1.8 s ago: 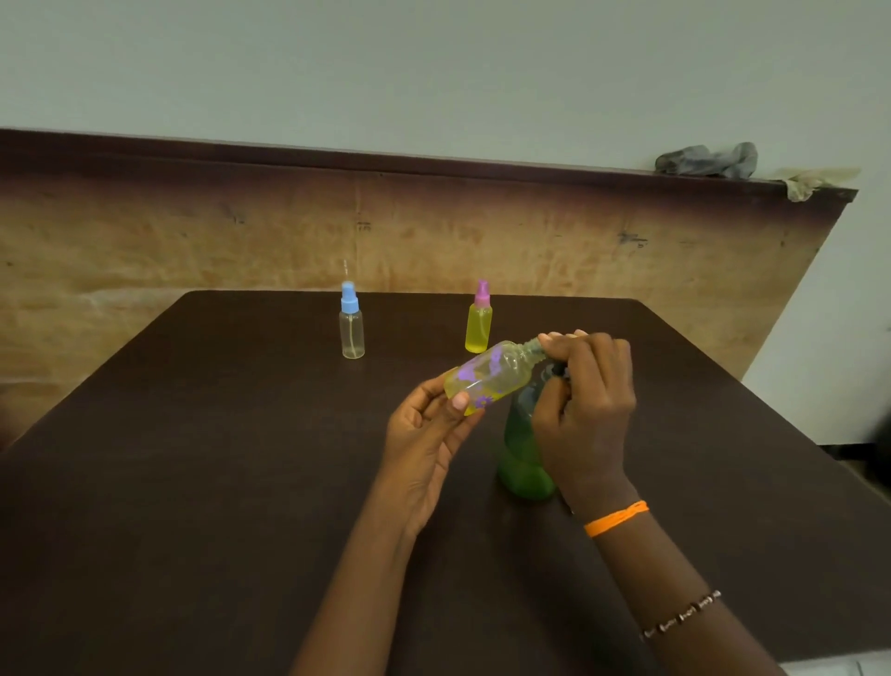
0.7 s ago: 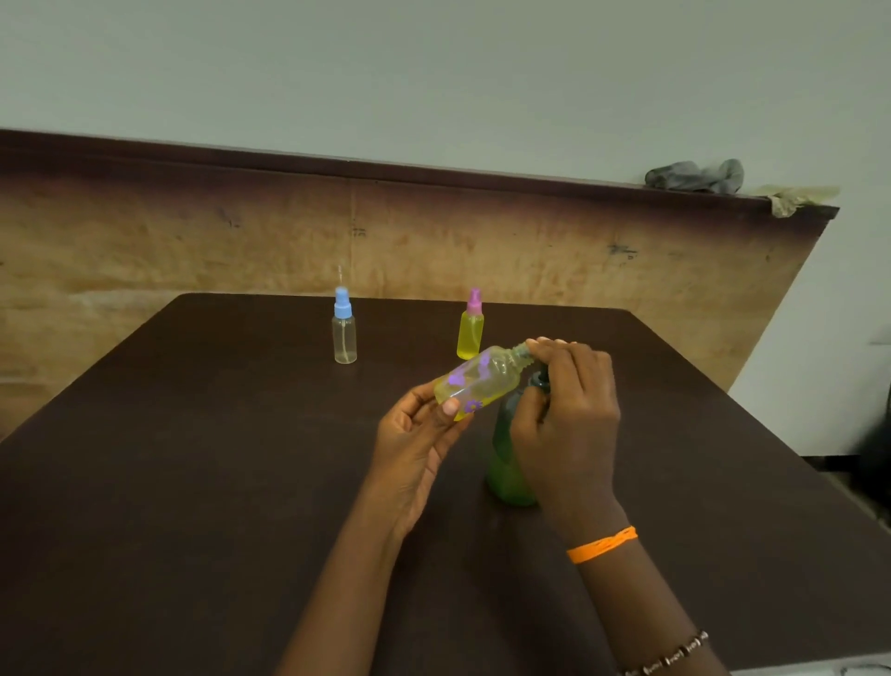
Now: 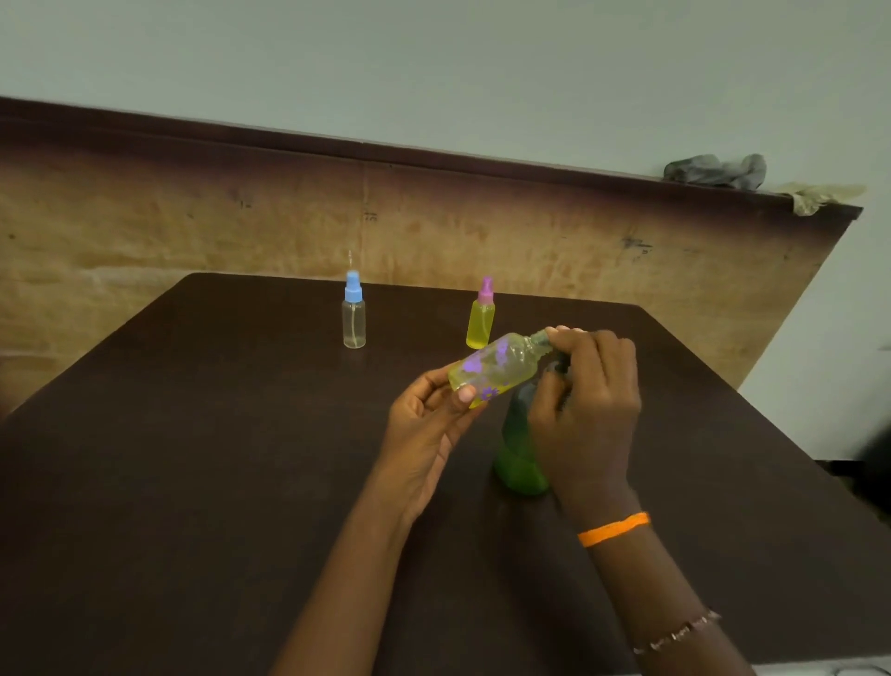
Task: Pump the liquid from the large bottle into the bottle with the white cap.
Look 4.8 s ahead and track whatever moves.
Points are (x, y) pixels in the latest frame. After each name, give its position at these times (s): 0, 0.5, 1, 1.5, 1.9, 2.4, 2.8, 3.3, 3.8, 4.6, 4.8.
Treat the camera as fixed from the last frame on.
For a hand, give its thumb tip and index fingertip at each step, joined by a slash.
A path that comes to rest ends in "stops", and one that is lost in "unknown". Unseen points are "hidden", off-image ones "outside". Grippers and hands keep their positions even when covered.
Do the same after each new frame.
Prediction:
left hand: (470, 388)/(470, 368) (479, 382)/(467, 367) (478, 379)/(462, 364) (481, 383)/(463, 367) (465, 389)/(465, 368) (463, 387)/(459, 352) (463, 385)/(462, 348) (463, 386)/(466, 354) (463, 370)/(463, 352) (459, 381)/(464, 355) (460, 380)/(461, 355)
right hand: (571, 363)/(552, 339) (564, 367)/(553, 342) (570, 366)/(554, 343) (586, 349)/(559, 342) (588, 351)/(561, 344) (586, 352)/(558, 348) (584, 344)/(558, 347) (581, 339)/(564, 343) (580, 354)/(558, 343) (580, 338)/(560, 342) (586, 340)/(558, 355)

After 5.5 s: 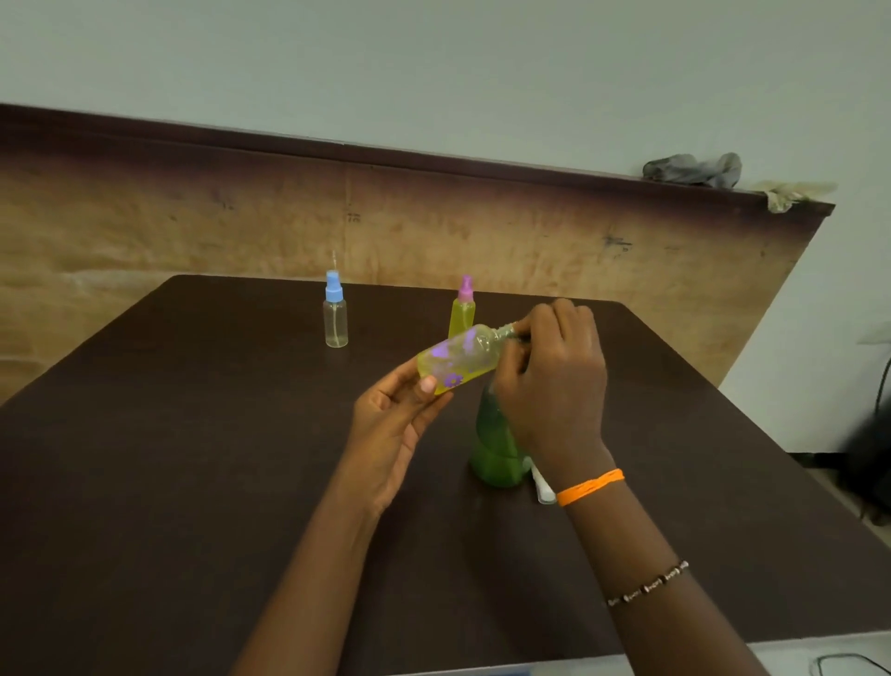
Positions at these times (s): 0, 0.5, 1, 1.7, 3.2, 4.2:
right hand: (529, 335)/(521, 338) (534, 349)/(521, 343) (532, 347)/(520, 340) (552, 361)/(528, 346) (556, 347)/(531, 338) (536, 356)/(526, 341)

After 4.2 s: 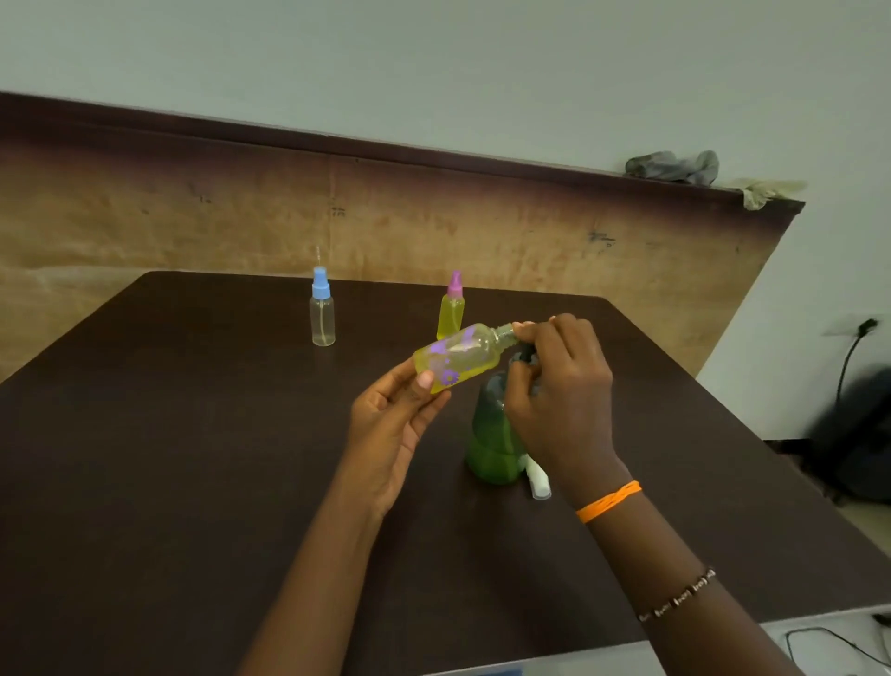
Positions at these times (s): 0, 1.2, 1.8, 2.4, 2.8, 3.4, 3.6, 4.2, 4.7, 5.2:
right hand: (532, 353)/(521, 338) (526, 349)/(520, 334) (532, 373)/(525, 333) (531, 354)/(521, 336) (526, 359)/(519, 343) (529, 354)/(524, 343) (521, 356)/(521, 340) (538, 366)/(533, 336) (534, 372)/(526, 337) (536, 359)/(523, 339)

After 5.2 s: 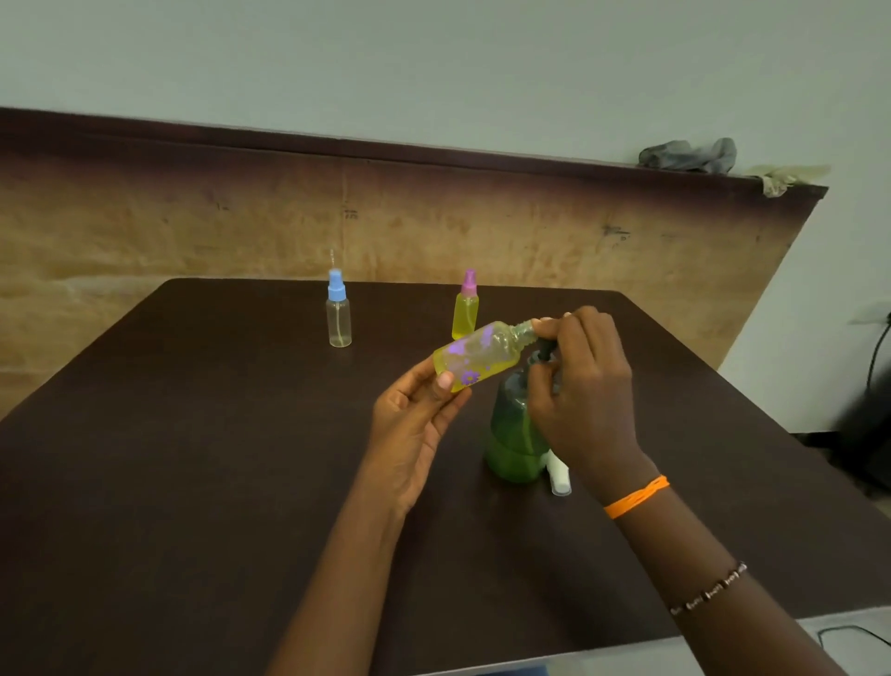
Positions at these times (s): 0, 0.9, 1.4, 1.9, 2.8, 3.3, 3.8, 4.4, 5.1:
right hand: (556, 355)/(542, 335) (555, 352)/(543, 340) (558, 356)/(539, 345) (553, 345)/(535, 340) (545, 344)/(535, 347) (560, 346)/(541, 339) (558, 340)/(544, 341) (555, 328)/(546, 333) (566, 358)/(541, 336)

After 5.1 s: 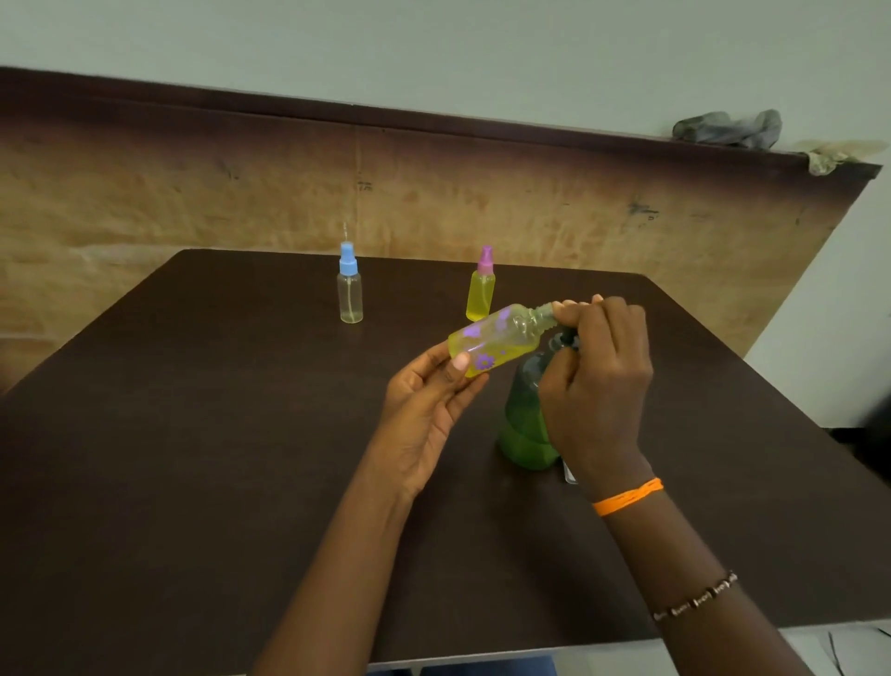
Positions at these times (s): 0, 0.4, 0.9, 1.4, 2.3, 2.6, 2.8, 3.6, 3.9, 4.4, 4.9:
right hand: (587, 339)/(561, 315) (583, 329)/(559, 316) (578, 344)/(557, 310) (580, 338)/(560, 309) (572, 330)/(556, 307) (573, 315)/(561, 311) (580, 343)/(560, 310) (582, 311)/(561, 310) (566, 337)/(556, 314) (577, 334)/(559, 316) (586, 329)/(561, 315)

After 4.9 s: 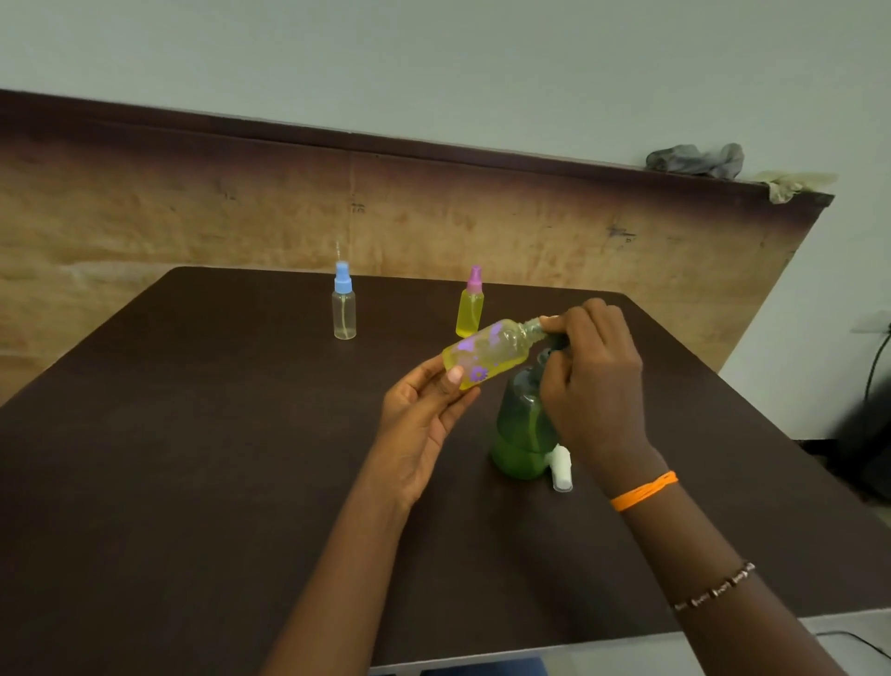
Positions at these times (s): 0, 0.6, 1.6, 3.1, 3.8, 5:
right hand: (572, 344)/(549, 332) (559, 326)/(547, 326) (570, 336)/(551, 323) (563, 349)/(548, 327) (574, 356)/(554, 329) (560, 338)/(547, 324)

